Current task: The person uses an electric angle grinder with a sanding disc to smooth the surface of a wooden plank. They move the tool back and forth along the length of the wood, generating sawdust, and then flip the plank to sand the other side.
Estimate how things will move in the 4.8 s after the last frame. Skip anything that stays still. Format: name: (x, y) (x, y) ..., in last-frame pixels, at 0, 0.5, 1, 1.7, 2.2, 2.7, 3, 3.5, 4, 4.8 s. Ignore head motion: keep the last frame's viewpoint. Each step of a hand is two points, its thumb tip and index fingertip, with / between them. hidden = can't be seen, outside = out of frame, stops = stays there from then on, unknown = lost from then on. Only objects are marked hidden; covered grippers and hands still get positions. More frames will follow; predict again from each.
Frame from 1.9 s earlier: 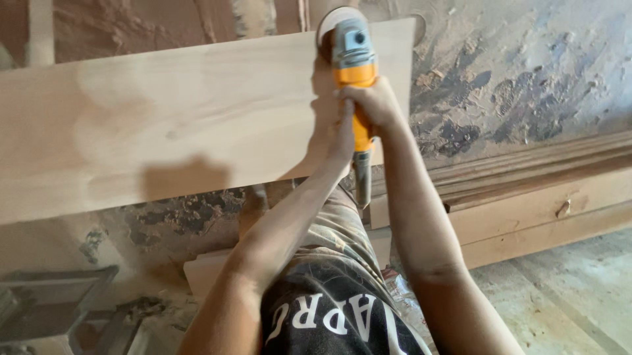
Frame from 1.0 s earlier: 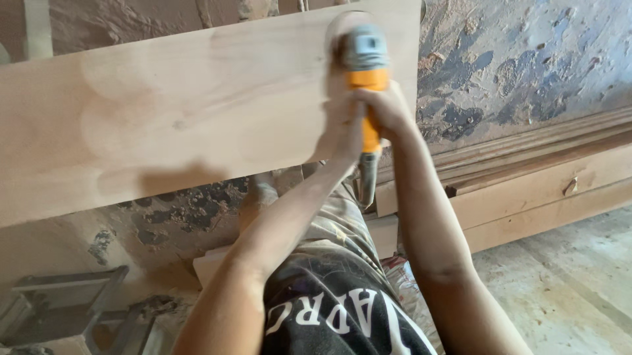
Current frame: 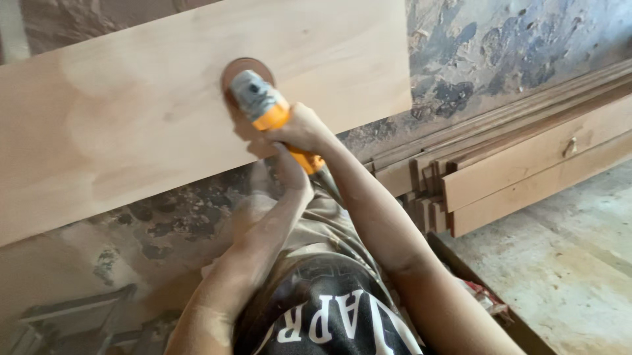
orange angle grinder with sanding disc: (279, 126) (408, 110) (357, 106) (150, 155) (249, 158) (340, 141) (265, 140) (109, 154) (48, 177) (135, 124)
left hand: (271, 146)/(277, 141) (397, 120)/(402, 138) (351, 119)/(362, 125) (151, 172)/(182, 159) (247, 170)/(259, 158) (333, 149)/(341, 159) (260, 149)/(271, 143) (112, 164)/(151, 154) (55, 193)/(99, 173) (138, 131)/(174, 127)
right hand: (270, 138)/(280, 129) (399, 110)/(399, 101) (344, 112)/(345, 108) (116, 176)/(131, 162) (225, 174)/(231, 163) (326, 144)/(326, 135) (243, 146)/(247, 140) (62, 170)/(74, 161) (6, 205)/(26, 188) (86, 134)/(96, 126)

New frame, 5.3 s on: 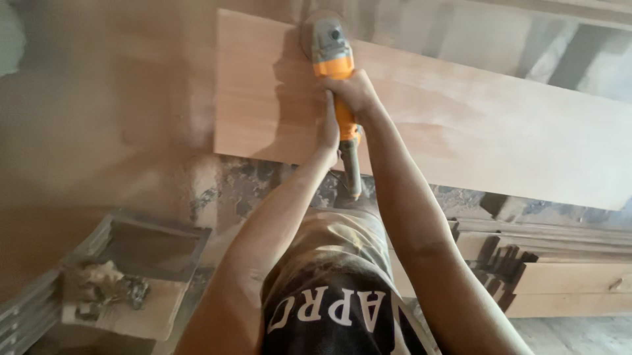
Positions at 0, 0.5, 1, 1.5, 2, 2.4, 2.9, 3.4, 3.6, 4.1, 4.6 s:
orange angle grinder with sanding disc: (338, 87) (255, 73) (324, 97) (409, 115) (530, 161) (480, 150) (350, 108) (377, 131) (401, 133) (516, 145) (508, 134)
left hand: (325, 93)/(346, 104) (241, 85)/(270, 83) (309, 106)/(324, 110) (390, 125)/(396, 128) (550, 158)/(535, 132) (467, 152)/(461, 149) (336, 121)/(346, 125) (378, 145)/(382, 146) (396, 146)/(397, 146) (500, 147)/(494, 147) (496, 140)/(484, 141)
right hand: (322, 86)/(326, 85) (234, 73)/(243, 71) (310, 97)/(317, 96) (409, 112)/(409, 111) (522, 152)/(511, 147) (479, 144)/(478, 140) (347, 112)/(351, 107) (373, 137)/(378, 130) (402, 138)/(402, 134) (523, 139)/(519, 135) (514, 128)/(510, 122)

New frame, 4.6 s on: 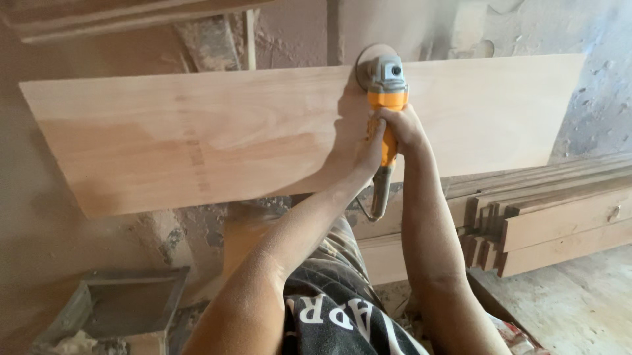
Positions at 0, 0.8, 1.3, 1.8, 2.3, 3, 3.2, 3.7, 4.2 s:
orange angle grinder with sanding disc: (387, 115) (279, 121) (363, 121) (425, 126) (348, 132) (198, 139) (152, 143) (185, 149) (294, 145)
left hand: (382, 122)/(381, 123) (273, 133)/(290, 132) (356, 131)/(359, 129) (413, 134)/(411, 135) (345, 140)/(352, 154) (195, 149)/(225, 151) (144, 157)/(180, 150) (184, 165)/(210, 158) (292, 152)/(299, 147)
right hand: (375, 113)/(374, 106) (258, 124)/(260, 118) (352, 122)/(350, 113) (417, 125)/(415, 114) (332, 133)/(331, 125) (167, 145)/(176, 136) (119, 152)/(130, 142) (149, 161)/(162, 154) (274, 146)/(278, 142)

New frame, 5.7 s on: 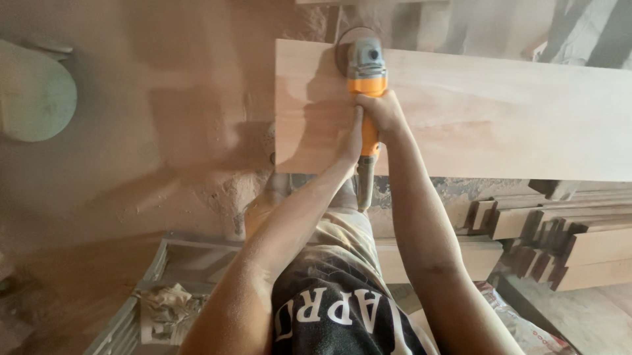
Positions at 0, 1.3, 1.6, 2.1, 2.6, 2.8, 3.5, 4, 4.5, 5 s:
orange angle grinder with sanding disc: (367, 102) (382, 153) (402, 142) (331, 130) (329, 146) (379, 152) (515, 150) (473, 143) (420, 137) (412, 150)
left hand: (358, 109)/(367, 118) (372, 157)/(375, 155) (396, 148)/(394, 162) (319, 139)/(336, 144) (318, 157)/(329, 152) (369, 157)/(373, 152) (506, 155)/(495, 167) (464, 148)/(455, 162) (406, 144)/(406, 147) (392, 158)/(393, 155)
right hand: (358, 98)/(357, 96) (371, 152)/(372, 145) (393, 139)/(394, 132) (313, 132)/(318, 129) (314, 152)/(319, 148) (371, 154)/(372, 150) (517, 147)/(513, 142) (472, 138)/(470, 134) (414, 136)/(413, 131) (417, 152)/(418, 147)

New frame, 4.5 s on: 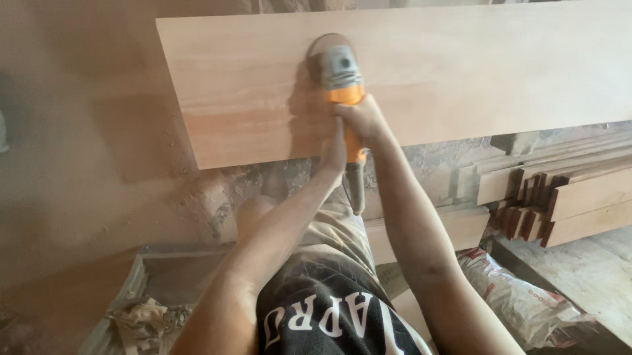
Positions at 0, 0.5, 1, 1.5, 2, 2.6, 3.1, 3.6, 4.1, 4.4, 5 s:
orange angle grinder with sanding disc: (348, 109) (346, 125) (481, 113) (482, 121) (430, 131) (350, 134) (309, 146) (404, 149) (456, 134) (411, 132) (421, 149)
left hand: (335, 120)/(344, 123) (330, 137)/(336, 134) (473, 120)/(464, 119) (478, 126)/(464, 125) (424, 138)/(420, 146) (338, 144)/(342, 147) (296, 162)/(311, 159) (391, 155)/(391, 155) (451, 139)/(438, 145) (402, 138)/(401, 147) (406, 153)/(404, 154)
right hand: (334, 110)/(334, 104) (339, 126)/(344, 121) (481, 112)/(476, 104) (478, 119)/(476, 110) (425, 131)/(420, 126) (337, 138)/(338, 132) (299, 160)/(309, 145) (399, 155)/(398, 147) (451, 133)/(449, 125) (403, 132)/(403, 124) (417, 153)/(414, 145)

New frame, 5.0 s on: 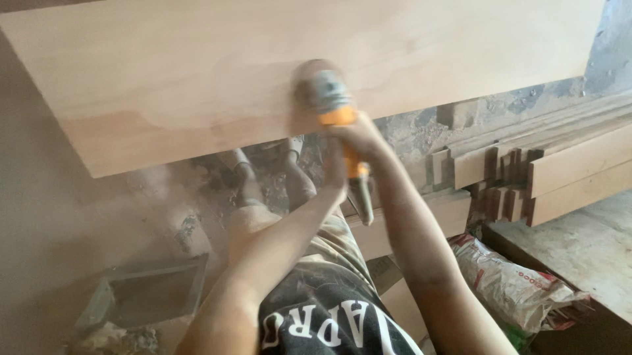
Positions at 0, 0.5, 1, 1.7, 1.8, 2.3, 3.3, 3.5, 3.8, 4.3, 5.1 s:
orange angle grinder with sanding disc: (342, 129) (394, 127) (319, 135) (214, 150) (208, 157) (323, 149) (344, 141) (320, 147) (278, 157) (244, 172) (298, 163)
left hand: (328, 136)/(338, 138) (387, 135)/(385, 138) (314, 143)/(321, 147) (203, 162)/(232, 156) (197, 167)/(222, 158) (316, 156)/(328, 162) (344, 144)/(350, 152) (317, 150)/(328, 156) (274, 159)/(294, 168) (235, 177)/(250, 167) (291, 167)/(305, 165)
right hand: (328, 133)/(328, 125) (384, 125)/(381, 117) (302, 137)/(302, 131) (188, 163)/(200, 153) (178, 166)/(196, 159) (312, 138)/(316, 149) (346, 122)/(336, 128) (314, 129)/(309, 137) (262, 142)/(265, 148) (217, 171)/(236, 177) (283, 157)/(292, 164)

